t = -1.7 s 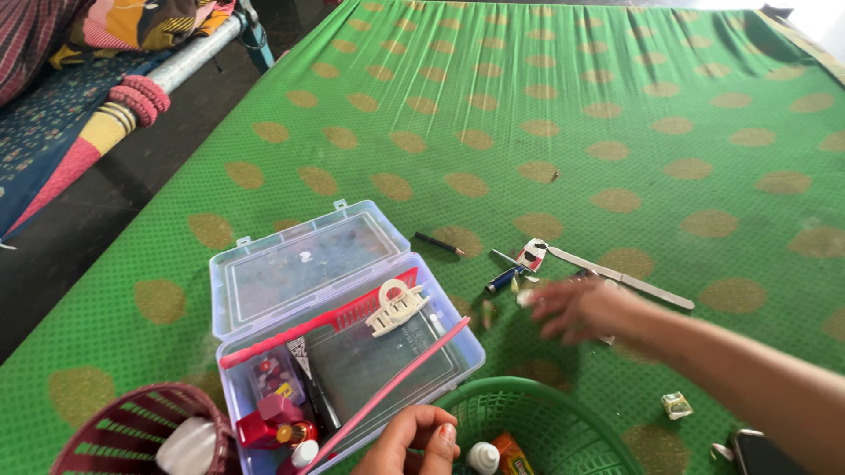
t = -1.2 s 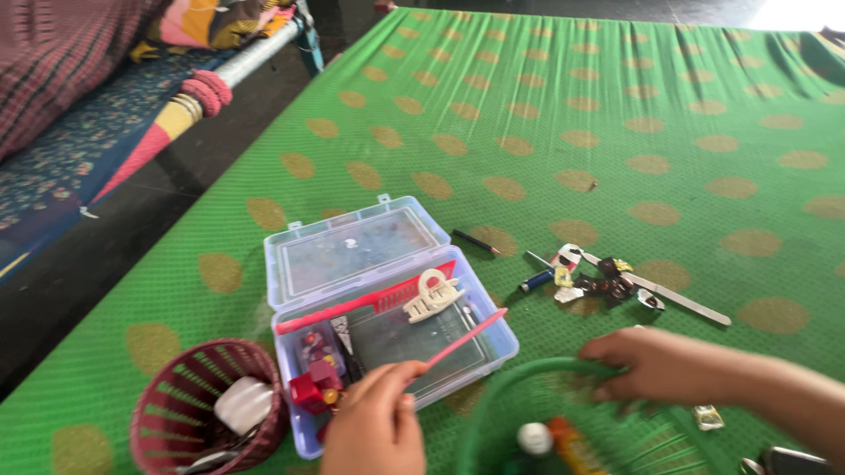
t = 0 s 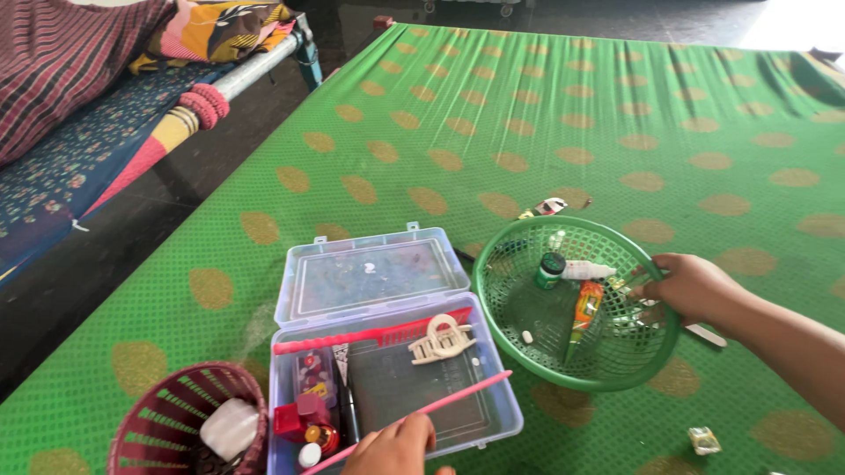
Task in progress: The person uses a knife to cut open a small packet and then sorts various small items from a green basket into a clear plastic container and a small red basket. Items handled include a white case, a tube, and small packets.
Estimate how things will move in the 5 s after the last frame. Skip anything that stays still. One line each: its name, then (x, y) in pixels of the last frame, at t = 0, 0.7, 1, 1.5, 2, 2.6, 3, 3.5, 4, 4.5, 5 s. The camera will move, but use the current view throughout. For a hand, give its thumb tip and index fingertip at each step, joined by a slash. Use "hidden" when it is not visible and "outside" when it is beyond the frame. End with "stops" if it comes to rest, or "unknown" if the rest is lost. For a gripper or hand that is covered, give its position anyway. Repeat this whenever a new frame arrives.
green plastic basket: (576, 303) (580, 318) (595, 317) (574, 311) stops
small green balm carton: hidden hidden hidden hidden hidden hidden hidden (479, 402) (440, 405) (317, 377) (209, 404)
small round black container: hidden hidden hidden hidden hidden hidden hidden hidden outside (504, 380) (370, 375)
left hand: (430, 448)/(424, 437) (454, 437)/(444, 409) (336, 421)/(291, 361) (234, 449)/(221, 422) (236, 437)/(228, 415) (468, 411)/(439, 349) (445, 410)/(413, 361) (518, 413)/(472, 357) (456, 392)/(418, 339) (344, 385)/(295, 329) (225, 412)/(194, 359)
right hand: (639, 294)/(638, 281) (632, 305)/(649, 287) (630, 306)/(643, 258) (556, 411)/(528, 356) (557, 406)/(525, 358) outside/(661, 453) outside/(637, 455) (548, 365)/(531, 358) outside (523, 388)/(504, 374) (357, 396)/(366, 363)

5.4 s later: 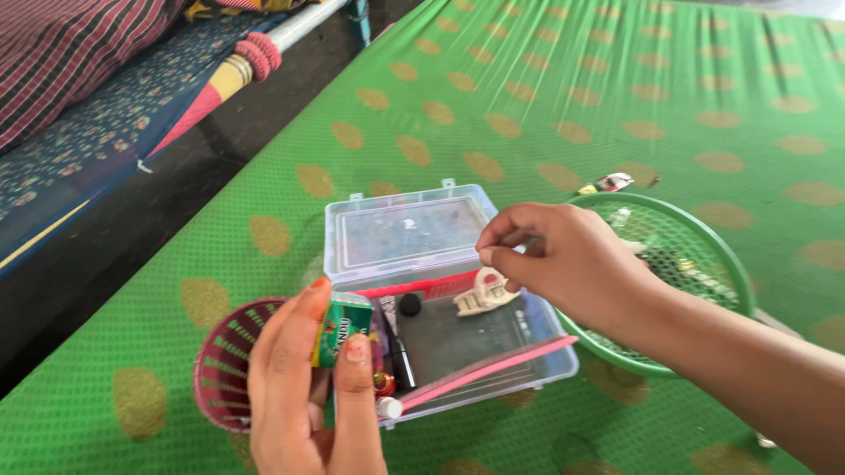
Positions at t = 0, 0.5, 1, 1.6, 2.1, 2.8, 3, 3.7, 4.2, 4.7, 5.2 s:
small green balm carton: (343, 330) (527, 375) (643, 270) (643, 280) (620, 280) (591, 287) stops
short black cosmetic pencil: (524, 226) (524, 226) (524, 226) (524, 226) (524, 226) (524, 226) (524, 226) (504, 245) (480, 267) (484, 332) (487, 346)
left hand: (356, 342)/(322, 294) (512, 358)/(497, 334) (565, 431)/(552, 405) (550, 462)/(528, 432) (570, 443)/(552, 417) (559, 428)/(546, 406) (579, 422)/(528, 372) (516, 352)/(471, 306) (494, 356)/(431, 283) (452, 372)/(428, 325) (455, 356)/(442, 323)
right hand: (480, 260)/(486, 255) (531, 405)/(494, 331) (642, 288)/(647, 234) (636, 288)/(665, 254) (617, 292)/(650, 268) (586, 267)/(602, 255) (558, 218)/(558, 207) (531, 227)/(541, 220) (491, 265)/(474, 223) (488, 315)/(493, 298) (493, 329)/(496, 316)

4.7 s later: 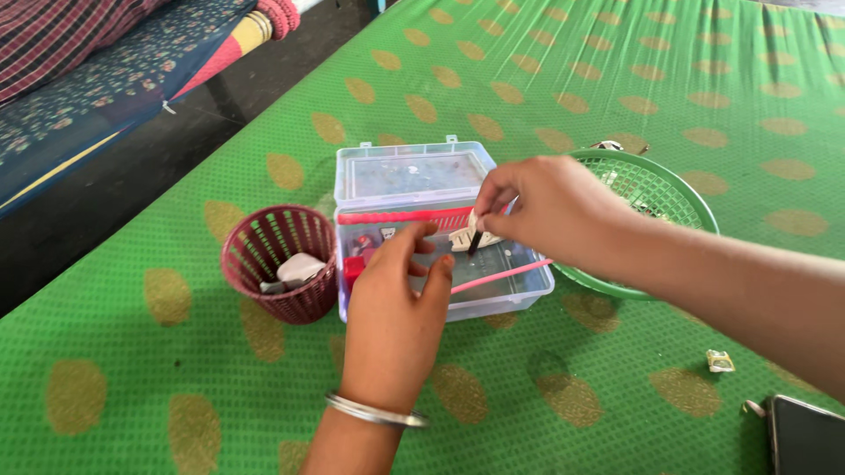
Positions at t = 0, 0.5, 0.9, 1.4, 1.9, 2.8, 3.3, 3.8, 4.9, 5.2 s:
green plastic basket: (634, 218) (634, 218) (634, 218) (634, 218) (634, 218) (634, 218) (634, 218) (634, 218) (630, 225) (625, 233)
small green balm carton: (578, 230) (578, 230) (578, 230) (578, 230) (578, 230) (619, 224) (567, 211) stops
short black cosmetic pencil: (477, 237) (479, 270) hidden hidden hidden hidden hidden hidden hidden hidden
left hand: (448, 263)/(431, 227) (452, 258)/(442, 233) (456, 264)/(445, 239) (453, 253)/(445, 234) (451, 254)/(450, 238) (458, 254)/(458, 237) stops
right hand: (482, 227)/(488, 216) (487, 253)/(490, 246) (513, 220)/(513, 217) (575, 206)/(572, 202) (613, 231)/(617, 208) (622, 232)/(632, 208) (666, 194)/(664, 190) (675, 204)/(672, 196) (701, 228)/(709, 211) (724, 226)/(717, 226)

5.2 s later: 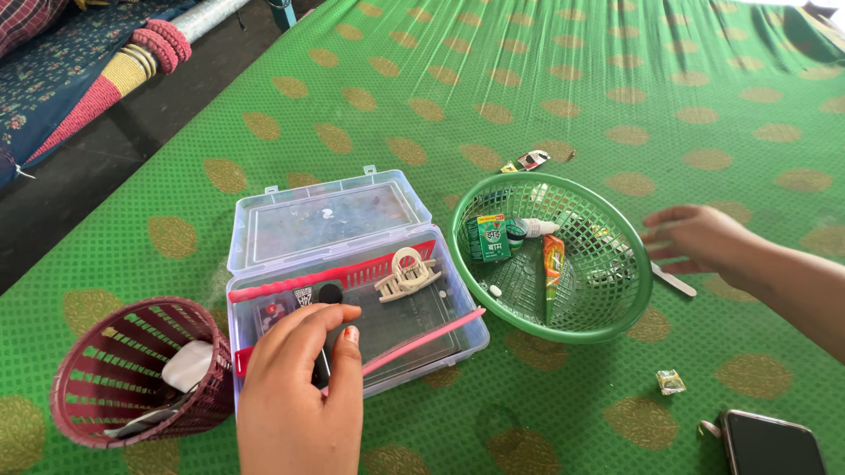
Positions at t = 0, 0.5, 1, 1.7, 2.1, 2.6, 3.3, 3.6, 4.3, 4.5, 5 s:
flat steel knife: (654, 270) (659, 225) (422, 265) (390, 311) (412, 336) (413, 397) outside stops
left hand: (349, 334)/(348, 315) (345, 331)/(343, 312) (344, 341)/(322, 276) (330, 337)/(321, 318) (351, 362)/(345, 347) (351, 433)/(345, 398) unknown
right hand: (647, 228)/(640, 226) (655, 228)/(663, 229) (465, 265)/(454, 245) (455, 309)/(451, 284) (479, 336)/(450, 316) (463, 426)/(421, 378) unknown

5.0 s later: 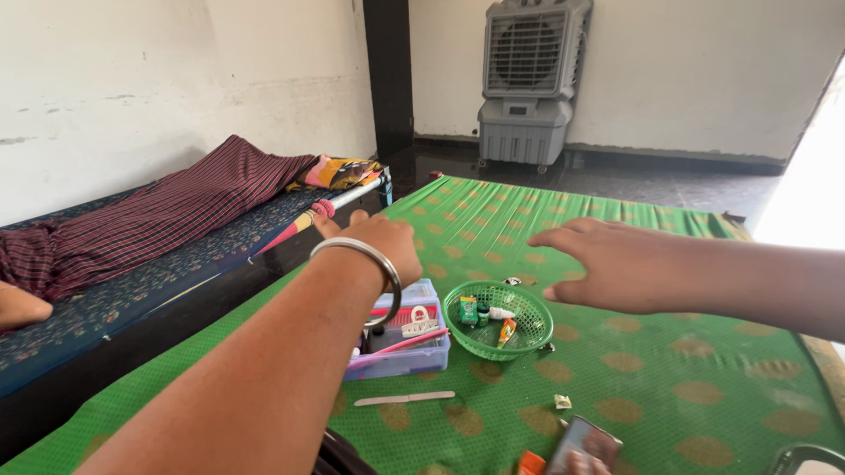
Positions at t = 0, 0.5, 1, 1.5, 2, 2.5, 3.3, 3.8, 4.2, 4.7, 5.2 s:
left hand: (403, 262)/(397, 249) (370, 293)/(369, 279) (350, 317)/(327, 303) (341, 300)/(336, 280) (321, 268)/(328, 267) (344, 265)/(345, 256) (295, 323)/(288, 317) (295, 320)/(286, 318) (286, 300)/(279, 295) (387, 319)/(378, 296) (391, 323)/(381, 304)
right hand: (551, 297)/(534, 240) (532, 319)/(512, 255) (503, 306)/(486, 244) (388, 305)/(369, 263) (375, 299)/(369, 277) (372, 296)/(365, 288) (411, 323)/(406, 322) (406, 325)/(396, 322) (414, 329)/(406, 328) (414, 316)/(407, 307) (417, 327)/(408, 318)

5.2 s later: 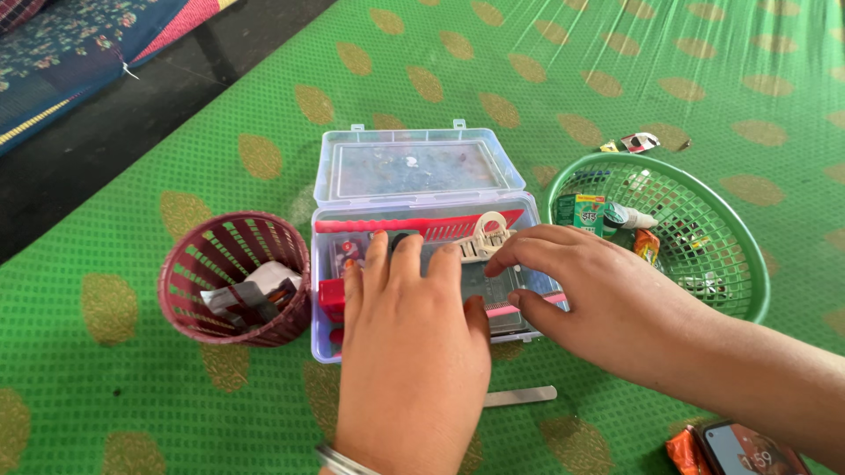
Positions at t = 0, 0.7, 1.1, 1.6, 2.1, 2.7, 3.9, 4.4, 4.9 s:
cream hair claw clip: (485, 239) (485, 239) (485, 239) (485, 239) (485, 239) (477, 243) (486, 261) (482, 254) (485, 251)
left hand: (472, 304)/(445, 253) (485, 305)/(454, 238) (479, 298)/(449, 234) (429, 270)/(416, 231) (437, 291)/(432, 250) (429, 296)/(423, 255) (420, 292)/(414, 252) (433, 283)/(414, 250) (436, 283)/(405, 223)
right hand: (522, 303)/(497, 275) (521, 308)/(499, 247) (522, 314)/(499, 256) (482, 355)/(467, 332) (518, 264)/(506, 215) (502, 253)/(485, 212) (518, 270)/(481, 258) (505, 248)/(490, 240) (493, 239)/(492, 212)

